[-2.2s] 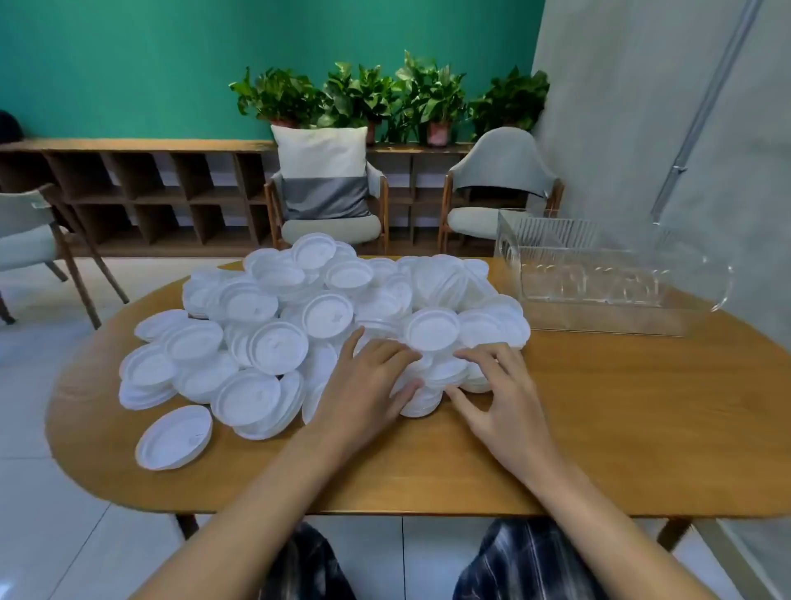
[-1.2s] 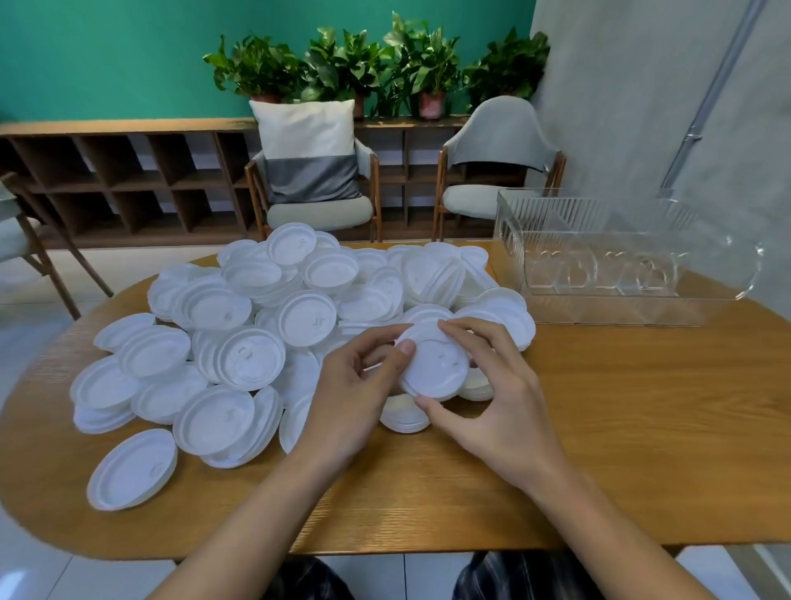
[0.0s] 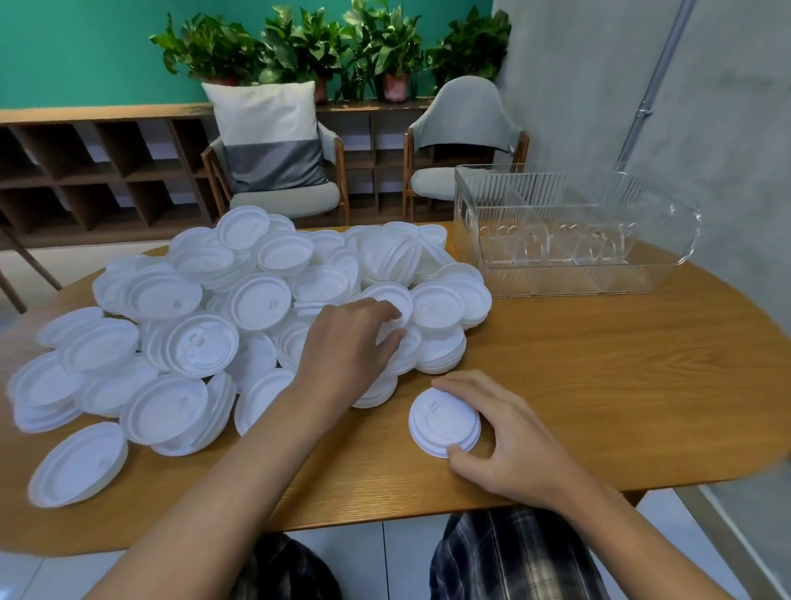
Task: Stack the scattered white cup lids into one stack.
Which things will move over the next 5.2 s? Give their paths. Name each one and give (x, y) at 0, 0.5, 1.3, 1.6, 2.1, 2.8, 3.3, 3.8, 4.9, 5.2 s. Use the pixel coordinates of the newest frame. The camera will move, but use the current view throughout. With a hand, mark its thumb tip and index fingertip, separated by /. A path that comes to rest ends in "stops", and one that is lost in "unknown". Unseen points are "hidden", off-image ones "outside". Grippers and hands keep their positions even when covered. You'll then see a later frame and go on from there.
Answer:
white cup lid: (387, 306) (419, 362) (437, 385) (447, 391) (445, 410) (439, 416) (442, 412) (443, 410) hidden hidden
white cup lid: hidden hidden (420, 347) (420, 347) (420, 347) (420, 347) (420, 347) (421, 344) (423, 397) (427, 404)
left hand: (399, 326)/(395, 310) (391, 369)/(395, 339) (432, 401)/(426, 350) (446, 411)/(426, 362) (459, 444)/(435, 382) (460, 450)/(428, 402) (418, 381)/(421, 356) (417, 380)/(415, 372) (440, 425)/(408, 386) (446, 435)/(428, 376)
right hand: (449, 447)/(430, 384) (427, 447)/(432, 384) (431, 447)/(453, 352) (439, 443)/(456, 356) (446, 458)/(446, 366) (433, 465)/(442, 377) (433, 449)/(441, 376) (435, 444)/(441, 384) (428, 447)/(437, 373) (427, 442)/(437, 373)

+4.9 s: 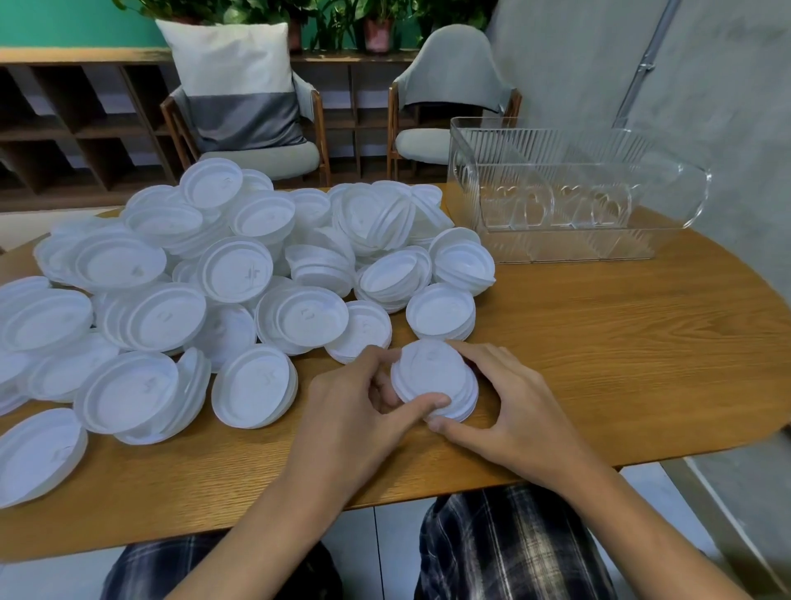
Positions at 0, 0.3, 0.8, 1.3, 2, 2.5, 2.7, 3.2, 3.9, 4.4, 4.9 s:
white cup lid: (440, 309) (440, 309) (440, 309) (440, 309) (422, 309) (433, 345) (441, 363) (441, 370) (452, 372) (460, 368) (462, 369)
left hand: (447, 402)/(407, 359) (453, 412)/(430, 348) (461, 404)/(434, 348) (430, 338)/(429, 318) (424, 341)/(410, 272) (437, 368)/(423, 298) (454, 388)/(432, 320) (457, 401)/(437, 342) (432, 343)/(431, 322) (418, 342)/(439, 324) (436, 343)/(429, 276)
right hand: (430, 423)/(439, 344) (430, 419)/(438, 344) (430, 439)/(440, 339) (434, 424)/(441, 345) (437, 413)/(452, 333) (431, 414)/(460, 313) (433, 415)/(456, 321) (436, 412)/(453, 329) (442, 414)/(457, 336) (452, 411)/(461, 347) (439, 403)/(466, 324)

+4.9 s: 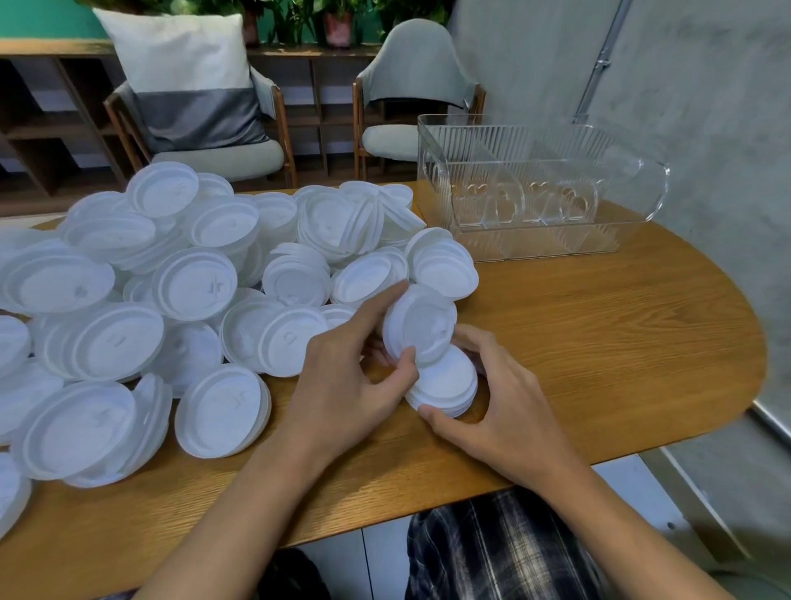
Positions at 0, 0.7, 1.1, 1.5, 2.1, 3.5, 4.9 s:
white cup lid: (419, 324) (431, 371) (430, 377) (432, 380) (454, 371) hidden hidden
white cup lid: hidden (421, 314) (421, 314) (421, 314) (415, 316) (437, 368) (448, 371)
left hand: (416, 352)/(406, 283) (438, 404)/(440, 327) (469, 407)/(423, 353) (475, 415)/(413, 364) (397, 367)/(422, 342) (455, 394)/(436, 327) (392, 369)/(410, 335)
right hand: (422, 414)/(445, 330) (424, 412)/(435, 336) (414, 437)/(438, 335) (421, 432)/(435, 341) (440, 410)/(456, 331) (428, 415)/(440, 332) (429, 411)/(458, 330)

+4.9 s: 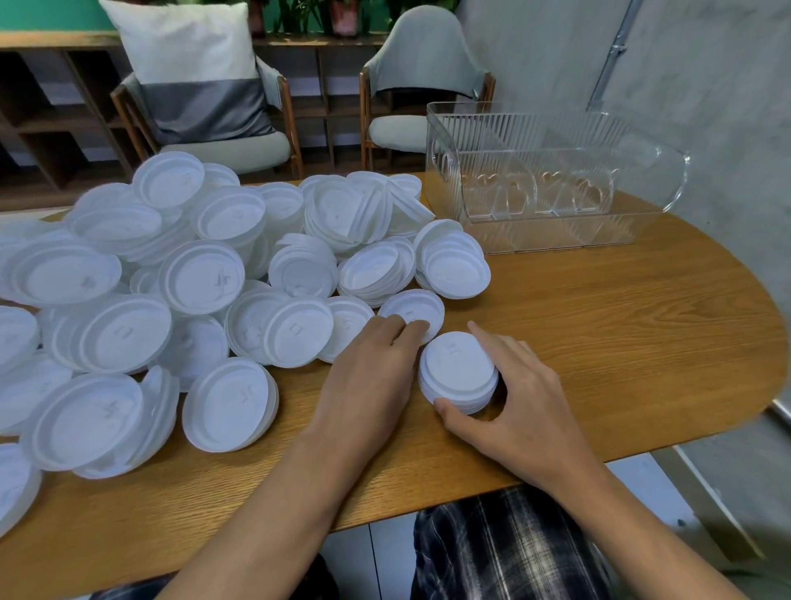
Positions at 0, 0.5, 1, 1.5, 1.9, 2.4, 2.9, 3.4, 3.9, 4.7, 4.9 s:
white cup lid: (412, 314) (423, 314) (450, 355) (447, 362) (446, 364) (406, 362) (403, 361) (403, 361) (408, 367) hidden hidden
white cup lid: (298, 332) (298, 332) (298, 332) (298, 332) (298, 332) (298, 332) (296, 327) (311, 319) (371, 340) (395, 357) (400, 362)
left hand: (401, 363)/(418, 328) (428, 347)/(397, 266) (472, 396)/(424, 345) (470, 392)/(437, 322) (469, 394)/(437, 331) (328, 365)/(325, 325) (309, 371)/(324, 319) (315, 342)/(310, 305) (360, 348)/(349, 297) (414, 383)/(393, 309) (436, 386)/(396, 311)
right hand: (439, 406)/(467, 323) (429, 399)/(460, 310) (438, 399)/(459, 314) (429, 409)/(456, 315) (431, 407)/(459, 318) (392, 409)/(409, 326) (386, 407)/(404, 328) (388, 406)/(413, 304) (387, 407)/(407, 303) (388, 413)/(405, 310) (389, 422)/(406, 313)

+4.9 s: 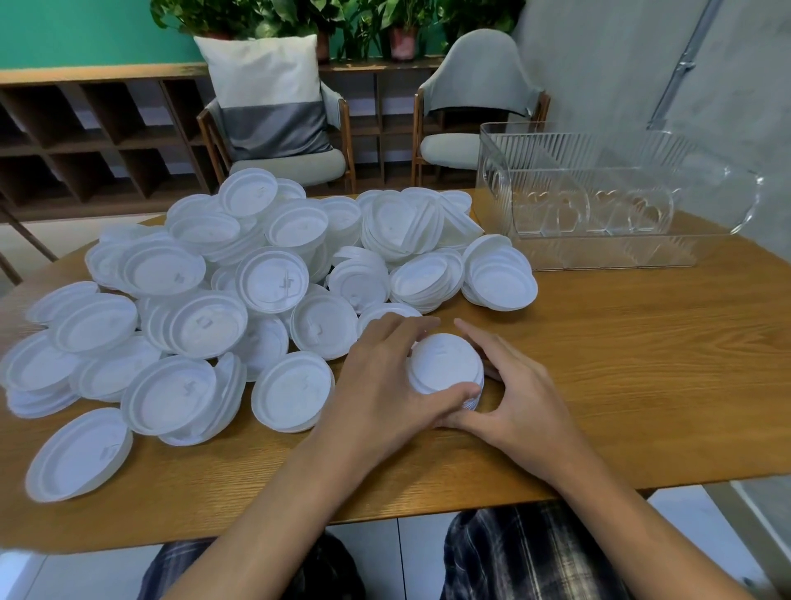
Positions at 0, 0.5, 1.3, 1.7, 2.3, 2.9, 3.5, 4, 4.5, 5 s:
white cup lid: (388, 319) (388, 319) (405, 319) (443, 355) (449, 364) (453, 361) (454, 361) hidden hidden hidden
white cup lid: hidden hidden hidden (388, 324) (388, 324) (400, 336) (396, 311) (446, 354) stops
left hand: (478, 392)/(443, 318) (479, 381)/(440, 336) (401, 329)/(391, 276) (452, 363)/(417, 330) (478, 390)/(447, 329) (423, 344)/(414, 327) (397, 330)/(393, 282) (456, 365)/(421, 338) (472, 377)/(443, 316) (461, 389)/(445, 324)
right hand: (430, 423)/(452, 321) (428, 413)/(452, 325) (436, 403)/(462, 313) (433, 403)/(454, 317) (428, 417)/(455, 316) (434, 406)/(462, 318) stops

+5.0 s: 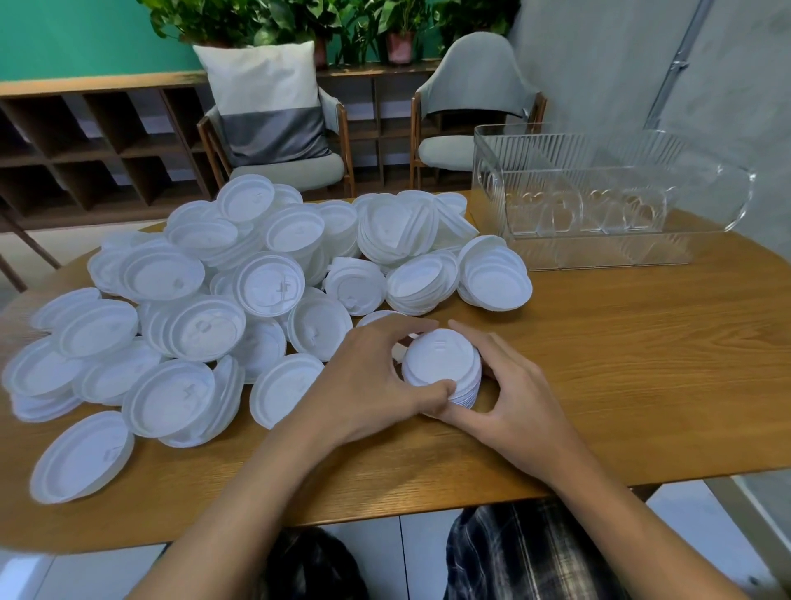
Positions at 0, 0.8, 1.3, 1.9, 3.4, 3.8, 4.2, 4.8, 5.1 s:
white cup lid: (381, 323) (394, 336) (388, 325) (420, 329) (441, 359) (437, 360) (398, 351) (388, 351) (407, 349)
white cup lid: (284, 390) (284, 390) (284, 390) (284, 390) (284, 390) (284, 390) (268, 382) (249, 373) (281, 354)
left hand: (455, 388)/(439, 325) (398, 341)/(401, 321) (389, 351)/(409, 328) (408, 330)/(407, 292) (463, 386)/(438, 329) (461, 392)/(432, 332) (354, 374)/(354, 357) (324, 387)/(324, 381) (355, 379)/(359, 355)
right hand: (427, 406)/(447, 322) (430, 406)/(455, 316) (431, 400)/(458, 314) (431, 398)/(458, 305) (423, 413)/(449, 315) (426, 408)/(445, 320) (384, 398)/(403, 314) (378, 398)/(396, 315) (397, 396)/(411, 317)

